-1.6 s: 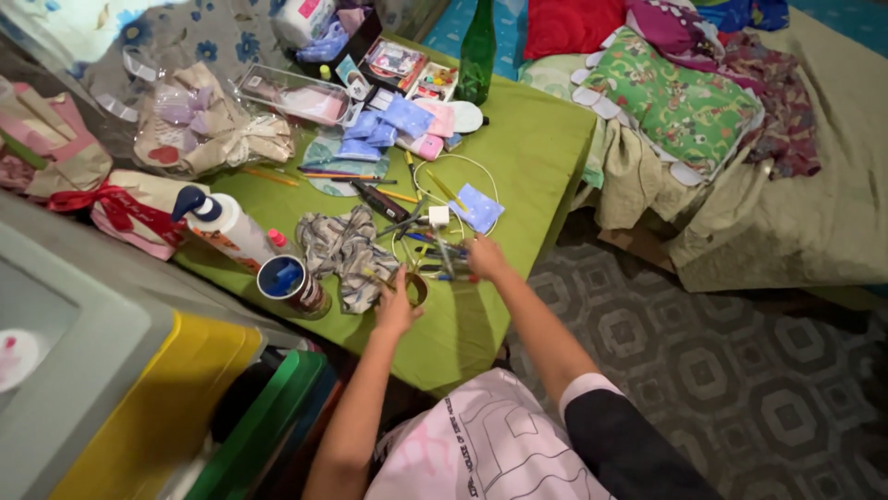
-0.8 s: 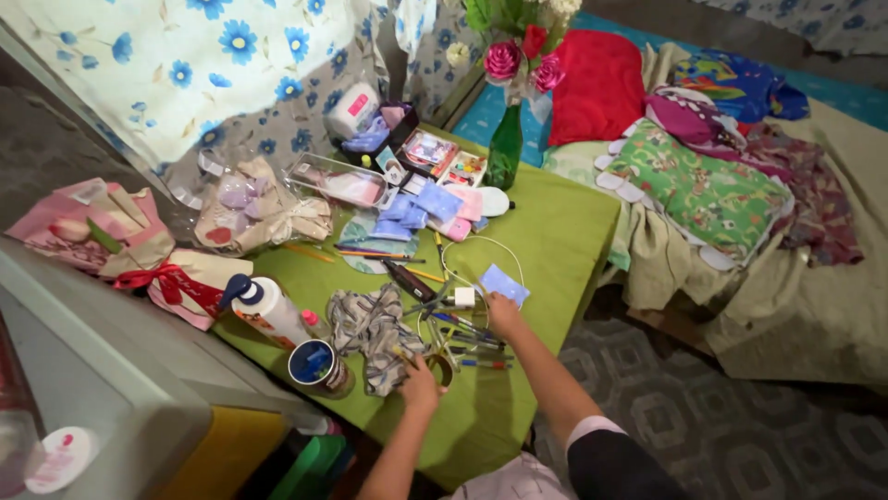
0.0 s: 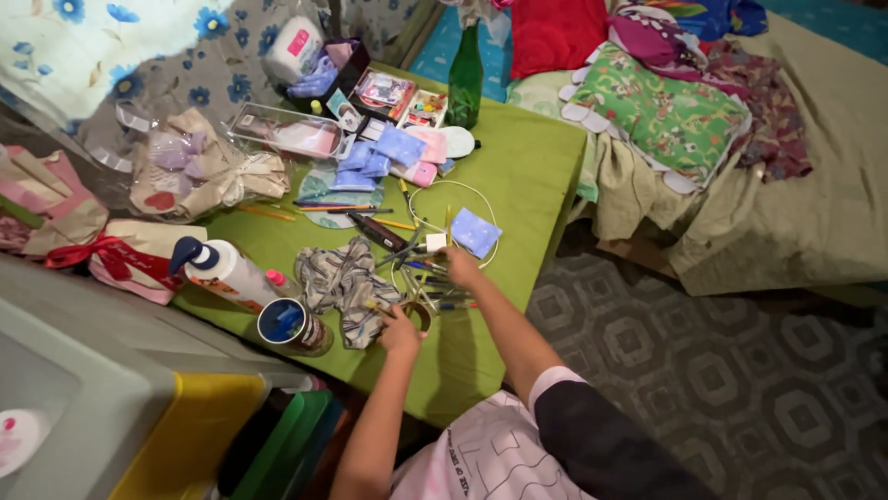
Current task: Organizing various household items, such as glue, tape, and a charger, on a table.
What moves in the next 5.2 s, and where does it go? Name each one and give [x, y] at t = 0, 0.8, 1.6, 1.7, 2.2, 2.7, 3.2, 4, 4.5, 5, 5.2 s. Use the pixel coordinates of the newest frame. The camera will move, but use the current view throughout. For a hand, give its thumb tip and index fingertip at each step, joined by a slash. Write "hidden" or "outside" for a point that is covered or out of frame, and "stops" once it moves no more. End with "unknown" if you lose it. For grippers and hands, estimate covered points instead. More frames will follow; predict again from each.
yellow ballpoint pen: [436, 267] [454, 270] [415, 292] [412, 299] hidden hidden hidden hidden hidden hidden hidden
yellow ballpoint pen: hidden hidden hidden hidden hidden [440, 259] [439, 261] [429, 303] [402, 307] hidden hidden
left hand: [425, 334]/[393, 306] [429, 328]/[395, 297] [428, 331]/[398, 291] [432, 332]/[399, 292] [435, 336]/[401, 298] [432, 334]/[400, 299] [418, 303]/[365, 286] [411, 293]/[407, 295] [416, 305]/[392, 291] [408, 310]/[398, 312] [410, 310]/[401, 313]
right hand: [451, 263]/[438, 249] [433, 289]/[432, 282] [414, 301]/[416, 294] [417, 283]/[415, 274] [461, 262]/[461, 258] [459, 250]/[457, 249] [461, 241]/[460, 242] [428, 286]/[430, 285] [401, 303]/[395, 292] [375, 267]/[368, 265] [345, 239]/[341, 238]

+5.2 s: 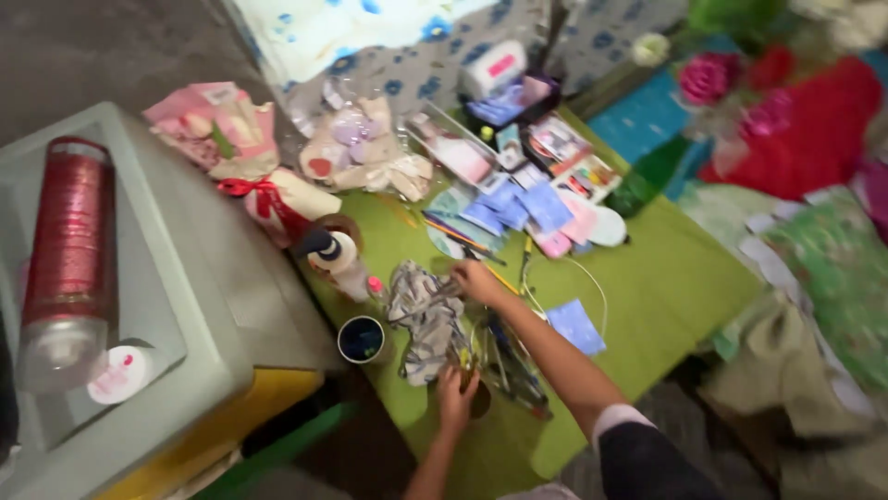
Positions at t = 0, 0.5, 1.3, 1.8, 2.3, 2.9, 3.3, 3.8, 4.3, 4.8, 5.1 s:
yellow ballpoint pen: [398, 212] [398, 212] [445, 279] [492, 347] [487, 364] hidden hidden hidden hidden hidden hidden
small round pen cup: [475, 399] [475, 399] [475, 399] [475, 399] [475, 399] [486, 378] [487, 373] [488, 370] [485, 371] [485, 384] [485, 384]
left hand: [476, 375]/[467, 370] [484, 373]/[474, 384] [471, 367]/[458, 351] [470, 370]/[456, 327] [487, 372]/[475, 323] [483, 398]/[499, 355] [483, 396]/[498, 351] [485, 394]/[497, 349] [488, 383]/[491, 348] [478, 349]/[465, 295] [490, 373]/[506, 317]
right hand: [453, 276]/[450, 271] [420, 233]/[420, 222] [487, 289]/[479, 285] [529, 327]/[530, 314] [500, 350]/[501, 330] [530, 350]/[529, 342] [527, 320]/[521, 310] [531, 343]/[532, 337] [513, 354]/[513, 341] [509, 372]/[518, 366] [514, 357]/[516, 349]

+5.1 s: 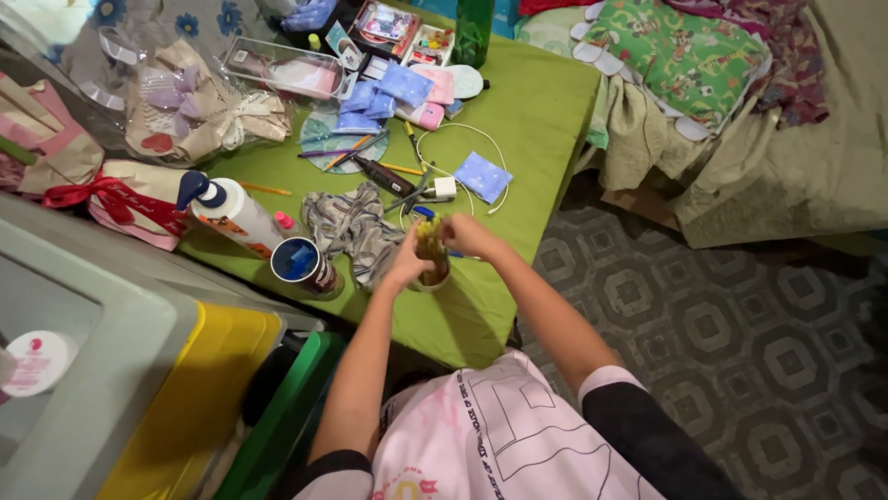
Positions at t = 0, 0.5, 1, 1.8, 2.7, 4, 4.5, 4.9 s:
left hand: [435, 268]/[423, 215] [454, 253]/[439, 255] [428, 245]/[429, 246] [430, 262]/[428, 255] [432, 266]/[429, 256] [437, 262]/[433, 254] [441, 269]/[434, 254] [437, 262]/[433, 257]
right hand: [446, 242]/[445, 235] [469, 222]/[466, 219] [486, 256]/[489, 253] [439, 227]/[435, 223] [462, 204]/[462, 198] [484, 232]/[484, 230] [443, 238]/[444, 234] [480, 237]/[479, 233]

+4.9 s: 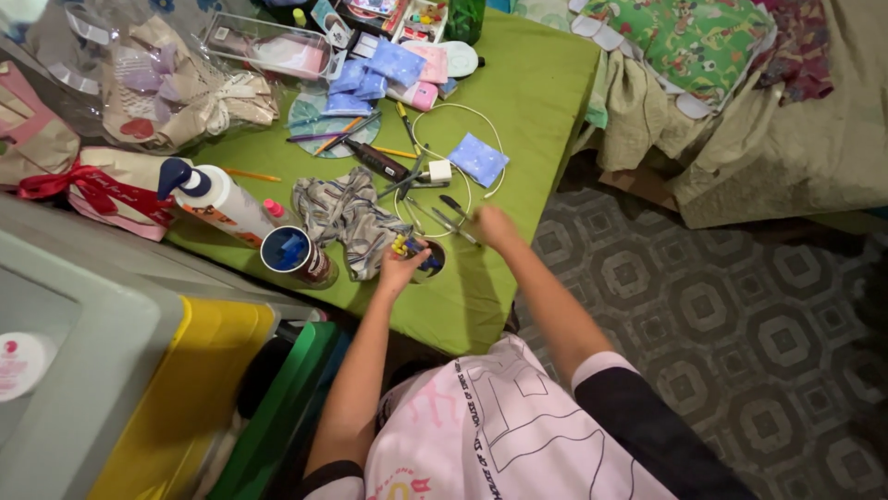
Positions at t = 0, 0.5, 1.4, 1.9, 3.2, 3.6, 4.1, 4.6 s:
gray ballpoint pen: [427, 212] [427, 212] [427, 212] [427, 212] [451, 216] [438, 236] [444, 236] hidden
left hand: [428, 250]/[424, 244] [429, 252]/[425, 245] [435, 253]/[428, 246] [435, 253]/[429, 247] [432, 254]/[426, 248] [441, 260]/[430, 244] [439, 260]/[432, 252] [439, 257]/[410, 229]
right hand: [472, 223]/[472, 219] [488, 201]/[490, 196] [476, 246]/[480, 240] [474, 200]/[475, 196] [463, 205]/[465, 201] [441, 238]/[438, 234] [441, 215]/[439, 214] [431, 244]/[428, 237]

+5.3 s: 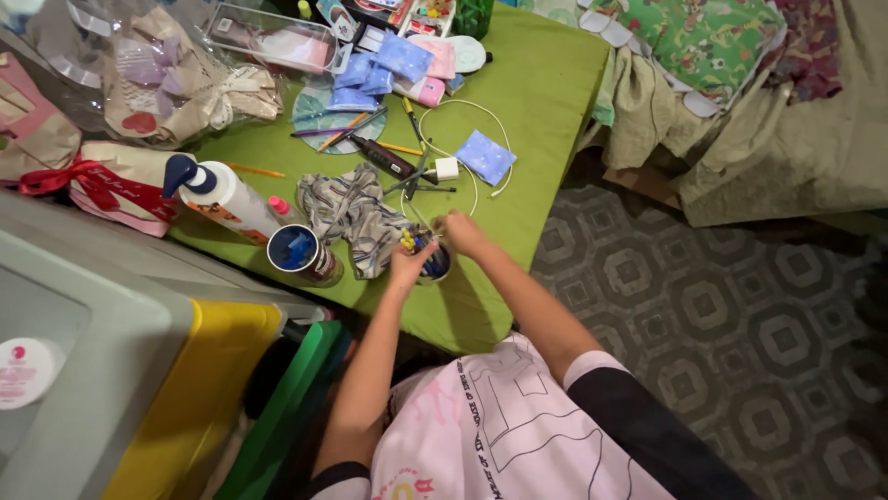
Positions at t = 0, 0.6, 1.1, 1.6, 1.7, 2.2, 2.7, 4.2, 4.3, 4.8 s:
clear pen with black cap: [433, 189] [433, 189] [436, 206] [431, 209] [425, 208] [439, 221] [437, 224] hidden hidden hidden
dark gray pen: [416, 175] [416, 175] [416, 175] [416, 175] [416, 175] [416, 175] [416, 175] hidden [424, 179] [444, 175]
left hand: [435, 244]/[431, 241] [434, 244]/[429, 240] [436, 245]/[431, 237] [443, 258]/[434, 250] [442, 255]/[433, 248] [440, 254]/[431, 246] [440, 257]/[433, 249] [445, 263]/[434, 258] [445, 265]/[435, 259] [445, 259]/[441, 253]
right hand: [445, 234]/[440, 225] [478, 227]/[470, 223] [458, 217]/[463, 216] [432, 236]/[440, 240] [443, 213]/[445, 218] [467, 236]/[463, 231] [469, 228]/[466, 224] [411, 195]/[404, 187] [409, 194]/[402, 189] [447, 192]/[445, 171]

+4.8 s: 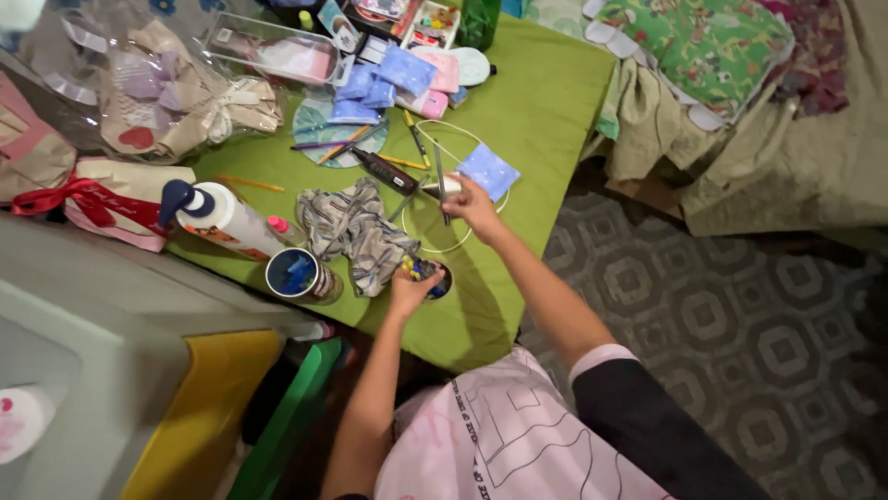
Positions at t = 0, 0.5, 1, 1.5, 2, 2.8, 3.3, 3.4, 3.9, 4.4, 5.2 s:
dark gray pen: [441, 187] [446, 266] hidden hidden hidden hidden hidden hidden hidden hidden hidden
gray ballpoint pen: [407, 200] [407, 200] [407, 200] [413, 213] [447, 217] [437, 267] hidden hidden hidden hidden hidden
black pen: hidden [432, 193] [432, 193] [432, 193] [432, 193] [432, 193] [432, 193] [432, 193] [409, 169] [446, 233] [434, 266]
right hand: [445, 205]/[442, 183] [452, 272]/[452, 267] [451, 245]/[441, 240] [415, 232]/[408, 220] [451, 236]/[446, 207] [449, 273]/[448, 270] [448, 236]/[442, 231] [439, 210]/[433, 205] [424, 194]/[425, 191] [443, 248]/[444, 244] [447, 281]/[444, 262]

